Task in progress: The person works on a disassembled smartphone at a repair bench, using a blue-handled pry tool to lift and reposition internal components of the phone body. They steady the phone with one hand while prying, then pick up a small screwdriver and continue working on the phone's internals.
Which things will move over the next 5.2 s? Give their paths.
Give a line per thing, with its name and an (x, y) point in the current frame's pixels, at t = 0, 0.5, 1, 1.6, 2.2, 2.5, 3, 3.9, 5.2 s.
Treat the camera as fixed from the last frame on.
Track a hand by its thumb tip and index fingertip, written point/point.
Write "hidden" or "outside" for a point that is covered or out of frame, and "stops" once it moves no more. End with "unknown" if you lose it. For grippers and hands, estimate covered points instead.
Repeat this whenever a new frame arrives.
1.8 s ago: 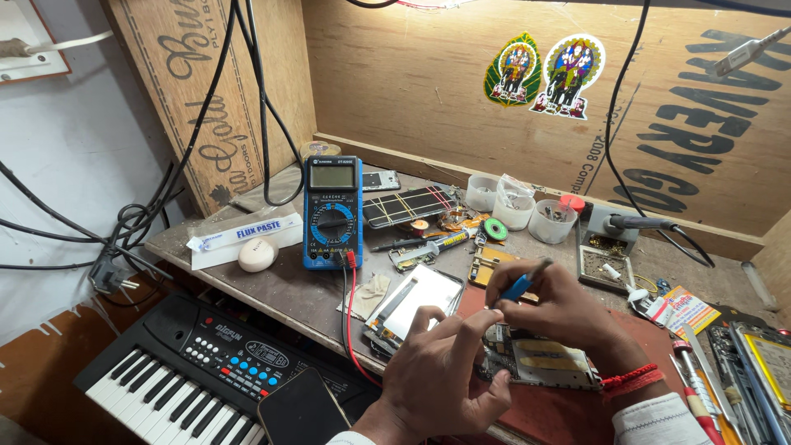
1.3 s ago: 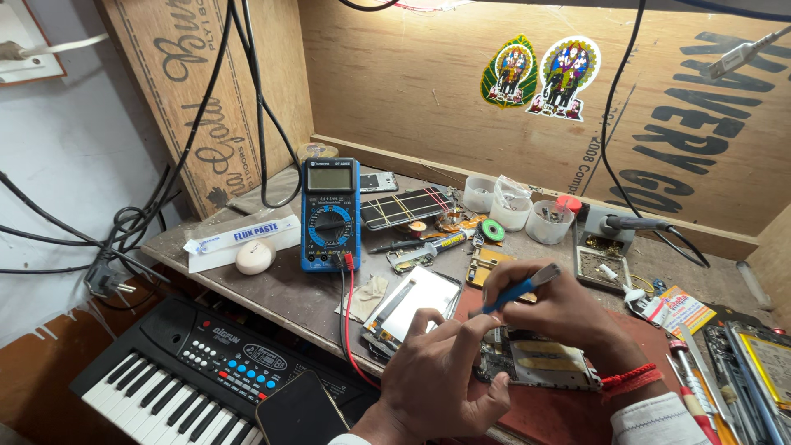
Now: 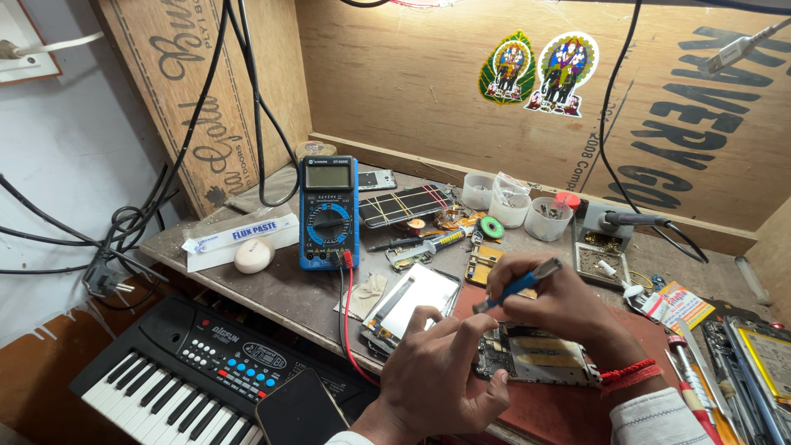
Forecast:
right hand: (508, 305)/(500, 300) (504, 309)/(498, 305) (504, 310)/(497, 305) (504, 314)/(498, 309) (498, 322)/(501, 317) (501, 320)/(506, 319) (499, 323)/(505, 321) (503, 321)/(507, 322) (495, 311)/(485, 301)

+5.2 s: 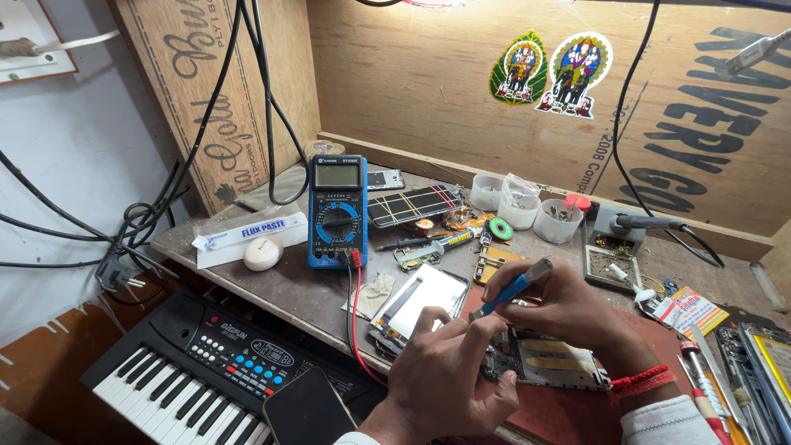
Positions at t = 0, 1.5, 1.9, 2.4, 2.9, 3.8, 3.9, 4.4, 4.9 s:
left hand: (506, 378)/(499, 319) (500, 384)/(486, 298) stops
right hand: (500, 312)/(491, 302) (507, 287)/(504, 295) (505, 290)/(501, 296) (506, 287)/(500, 292) (505, 284)/(501, 290) (503, 287)/(499, 293) (504, 286)/(500, 293) (502, 287)/(498, 295) (506, 283)/(503, 290)

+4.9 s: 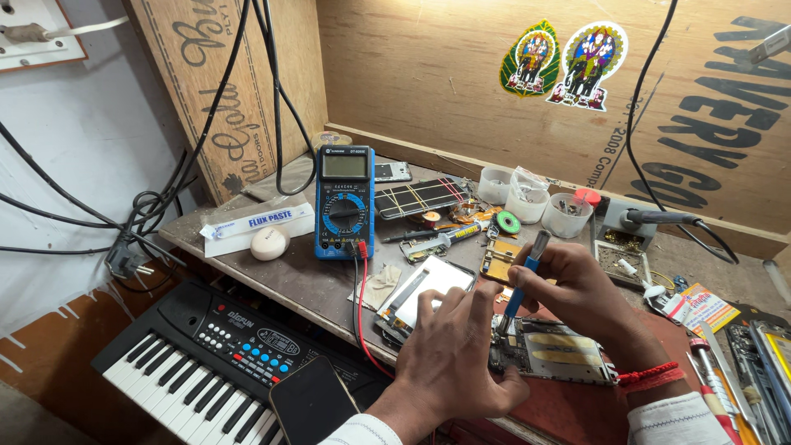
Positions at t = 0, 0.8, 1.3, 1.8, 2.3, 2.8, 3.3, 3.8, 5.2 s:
blue-handled metal pry tool: (520, 287) (517, 292) (526, 293) (527, 297) (526, 289) (520, 301) (529, 296) (525, 298) (523, 304)
left hand: (507, 374)/(490, 287) (510, 377)/(491, 281) (511, 376)/(492, 279) (513, 377)/(494, 279) (512, 375)/(492, 278) (512, 375)/(492, 278) (512, 375)/(492, 273) (492, 347)/(495, 277) (493, 334)/(496, 275)
right hand: (513, 275)/(510, 281) (511, 281)/(506, 285) (517, 279)/(515, 283) (517, 287)/(513, 289) (517, 278)/(514, 283) (510, 285)/(504, 290) (510, 281)/(510, 293) (506, 291)/(507, 297) (514, 296)/(509, 298)

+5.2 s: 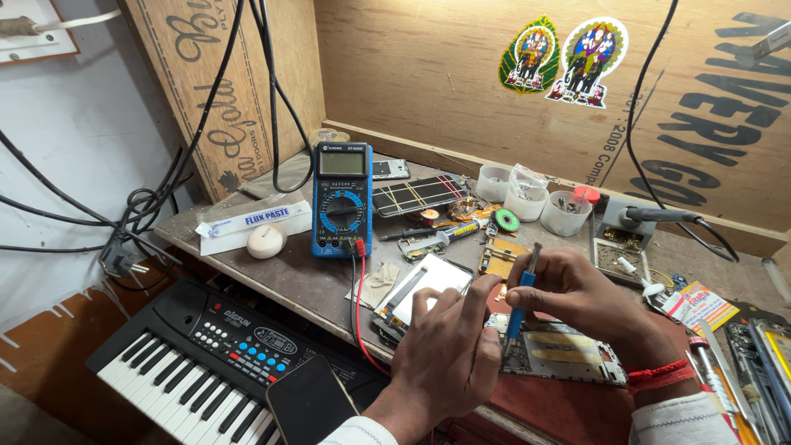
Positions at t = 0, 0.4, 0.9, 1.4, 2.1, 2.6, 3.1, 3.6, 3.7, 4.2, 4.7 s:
blue-handled metal pry tool: (520, 304) (519, 305) (526, 303) (526, 303) (526, 314) (525, 302) (529, 302) (535, 296) (523, 305) (522, 304) (629, 218)
left hand: (490, 334)/(493, 274) (491, 335)/(494, 274) (492, 337)/(497, 277) (492, 336)/(497, 278) (494, 335)/(494, 278) (490, 336)/(493, 279) (492, 335)/(492, 279) (493, 336)/(493, 280) (493, 335)/(494, 277) (494, 335)/(494, 278) (508, 382)/(503, 303)
right hand: (512, 295)/(506, 298) (514, 299)/(510, 301) (514, 299)/(514, 300) (517, 298)/(515, 298) (513, 307)/(512, 306) (514, 299)/(519, 299) (513, 299)/(520, 301) (517, 296)/(520, 298) (517, 299)/(520, 301) (513, 295)/(510, 297) (625, 207)/(617, 205)

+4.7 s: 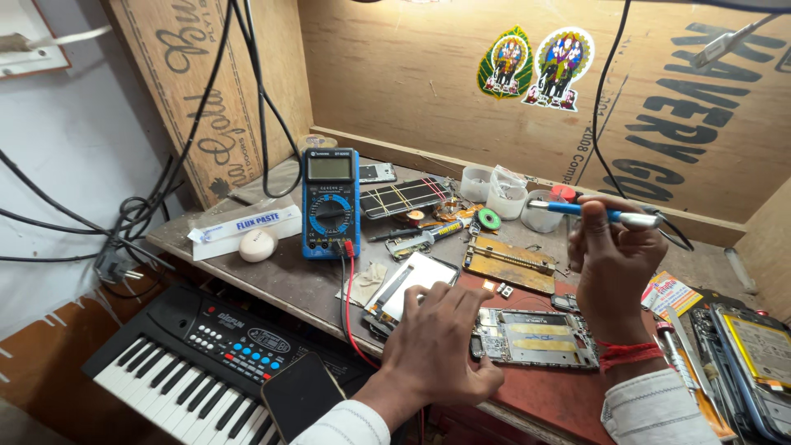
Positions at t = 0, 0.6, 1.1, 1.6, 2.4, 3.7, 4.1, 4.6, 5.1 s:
blue-handled metal pry tool: (591, 213) (540, 293) (542, 296) (537, 293) (524, 295) (525, 294) (517, 292) stops
left hand: (486, 367)/(481, 294) (481, 369)/(472, 288) (479, 368)/(459, 299) (477, 372)/(451, 304) (469, 364)/(449, 294) (453, 323)/(452, 260) stops
right hand: (586, 202)/(581, 201) (523, 359)/(529, 306) (523, 363)/(529, 310) (513, 374)/(523, 312) (504, 363)/(514, 311) (504, 362)/(512, 306) stops

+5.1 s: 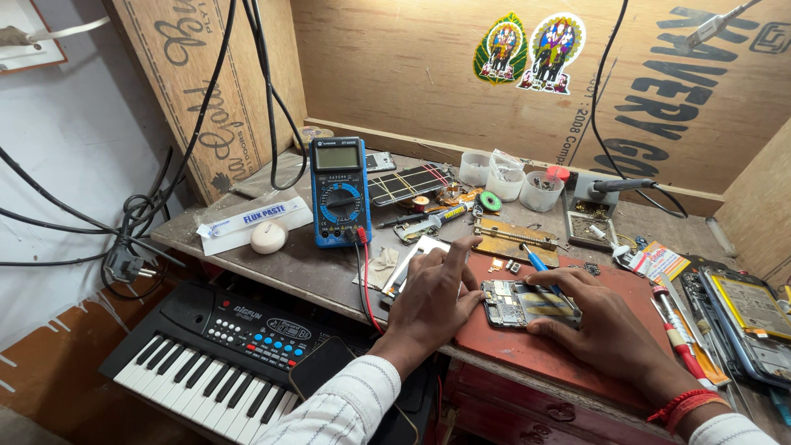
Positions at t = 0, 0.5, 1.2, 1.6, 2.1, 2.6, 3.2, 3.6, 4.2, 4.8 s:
blue-handled metal pry tool: (538, 263) (542, 263) (552, 262) (568, 274) (573, 287) (556, 304) (623, 253) (661, 281) stops
left hand: (479, 296)/(479, 238) (470, 292)/(480, 238) (472, 295)/(489, 257) (474, 292)/(489, 263) (507, 329)/(486, 297) (505, 328)/(484, 302) (507, 338)/(493, 296) (504, 328)/(486, 295) (499, 322)/(475, 302) (497, 318)/(476, 302)
right hand: (530, 328)/(529, 277) (531, 329)/(532, 279) (547, 310)/(545, 279) (561, 295)/(552, 273) (561, 298)/(563, 267) (554, 317)/(557, 292) (606, 261)/(611, 249) (668, 260)/(657, 272) (657, 251)/(648, 272) (662, 250)/(647, 280)

